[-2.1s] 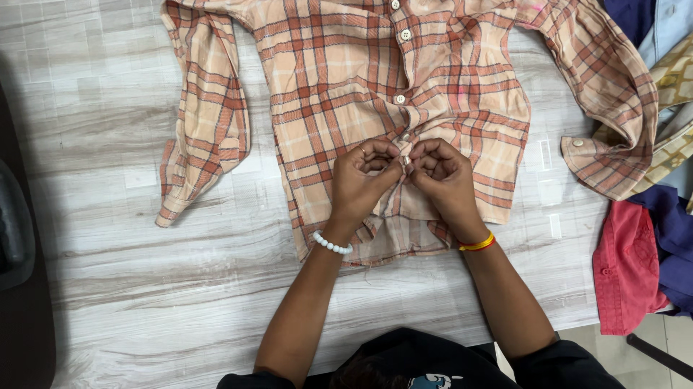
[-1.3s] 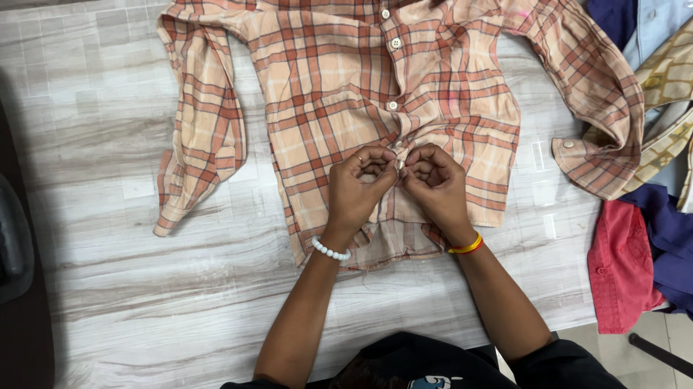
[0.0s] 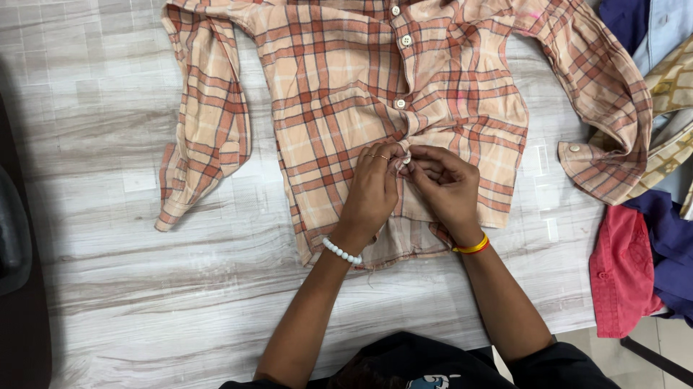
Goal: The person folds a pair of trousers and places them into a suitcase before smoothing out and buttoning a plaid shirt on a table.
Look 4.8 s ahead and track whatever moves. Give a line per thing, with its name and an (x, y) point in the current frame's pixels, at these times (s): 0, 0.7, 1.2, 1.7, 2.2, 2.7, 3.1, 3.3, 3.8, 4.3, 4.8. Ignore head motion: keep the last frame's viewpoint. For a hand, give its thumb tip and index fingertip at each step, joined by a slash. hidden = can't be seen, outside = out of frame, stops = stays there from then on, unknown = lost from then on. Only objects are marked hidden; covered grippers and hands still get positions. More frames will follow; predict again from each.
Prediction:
right hand: (411, 167)/(414, 147) (406, 169)/(409, 145) (408, 166)/(407, 146) (416, 160)/(412, 147) (417, 159)/(415, 150) (407, 167)/(408, 155) (408, 167)/(408, 157) (407, 167)/(407, 156) (404, 166)/(403, 155) (412, 164)/(411, 153) (540, 144)/(560, 126)

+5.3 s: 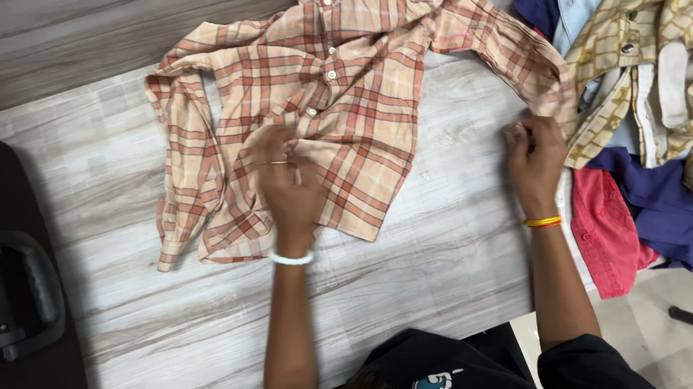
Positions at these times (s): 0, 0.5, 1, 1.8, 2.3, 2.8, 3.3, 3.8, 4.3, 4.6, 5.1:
peach and red plaid shirt: (319, 108) (304, 113) stops
left hand: (298, 157)/(293, 132) (345, 157)/(349, 144) (380, 176)/(359, 146) (346, 157)/(336, 143) (340, 155)/(339, 143) (353, 159)/(355, 148) (355, 160)/(356, 150) (346, 156)/(345, 143) (349, 157)/(350, 145) stops
right hand: (520, 127)/(521, 127) (375, 134)/(361, 131) (393, 131)/(391, 121) (372, 163)/(363, 146) (365, 174)/(360, 165) (381, 157)/(368, 149) (361, 163)/(362, 150) (363, 169)/(359, 152) (366, 163)/(366, 152) (366, 164)/(362, 150) (370, 158)/(369, 146)

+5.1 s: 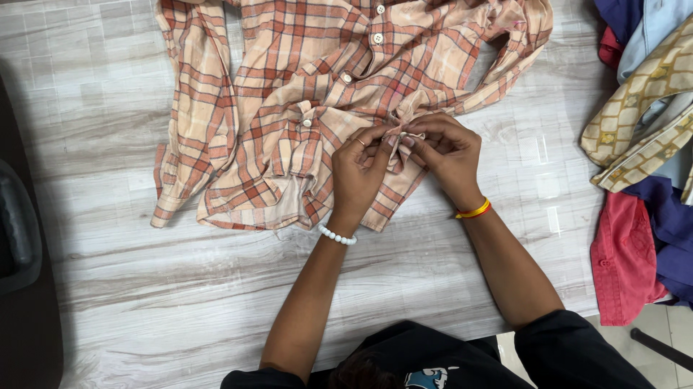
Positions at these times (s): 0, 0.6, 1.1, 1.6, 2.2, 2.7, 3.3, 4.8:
left hand: (393, 139)/(396, 126) (388, 139)/(391, 127) (380, 136)/(391, 131) (395, 146)/(396, 131) (395, 147)/(397, 135) (394, 149)/(397, 140) (412, 163)/(411, 126) (383, 146)/(392, 129)
right hand: (409, 141)/(411, 128) (415, 137)/(407, 127) (412, 140)/(404, 130) (416, 141)/(406, 134) (422, 145)/(413, 135) (417, 150)/(413, 142) (428, 142)/(426, 127) (411, 149)/(403, 138)

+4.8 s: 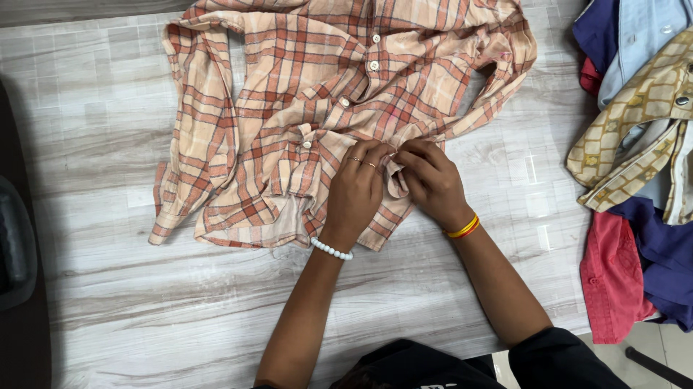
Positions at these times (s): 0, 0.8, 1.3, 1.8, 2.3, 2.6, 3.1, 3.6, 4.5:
peach and red plaid shirt: (344, 103) (342, 100) (341, 95) (343, 95) (347, 99) (347, 99) (347, 102) (348, 102) (373, 135)
left hand: (379, 163)/(387, 146) (212, 138)/(196, 121) (206, 134)/(185, 120) (367, 147)/(373, 132) (372, 157)/(374, 137) (356, 143)/(350, 142) (383, 170)/(378, 151) (367, 151)/(377, 141) (370, 189)/(369, 148)
right hand: (406, 166)/(398, 156) (417, 148)/(396, 138) (392, 170)/(388, 161) (409, 145)/(406, 127) (406, 168)/(417, 124) (402, 163)/(405, 140) (430, 151)/(433, 143) (404, 187)/(395, 160) (524, 131)/(524, 125)

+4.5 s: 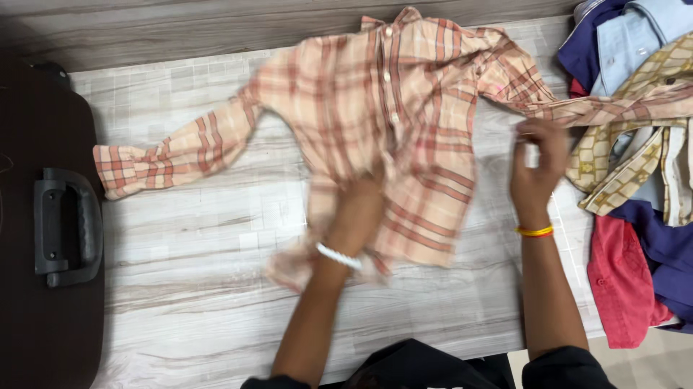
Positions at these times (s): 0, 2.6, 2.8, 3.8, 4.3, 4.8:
peach and red plaid shirt: (384, 146) (637, 215) (434, 150) (391, 169) (399, 161) (389, 175)
left hand: (382, 194)/(381, 157) outside outside (327, 183)/(323, 171) (351, 291)/(348, 281) (326, 306)/(321, 287)
right hand: (521, 140)/(520, 133) (561, 357)/(551, 261) outside/(364, 351) (474, 154)/(479, 114) (507, 268)/(504, 233) (555, 233)/(544, 223)

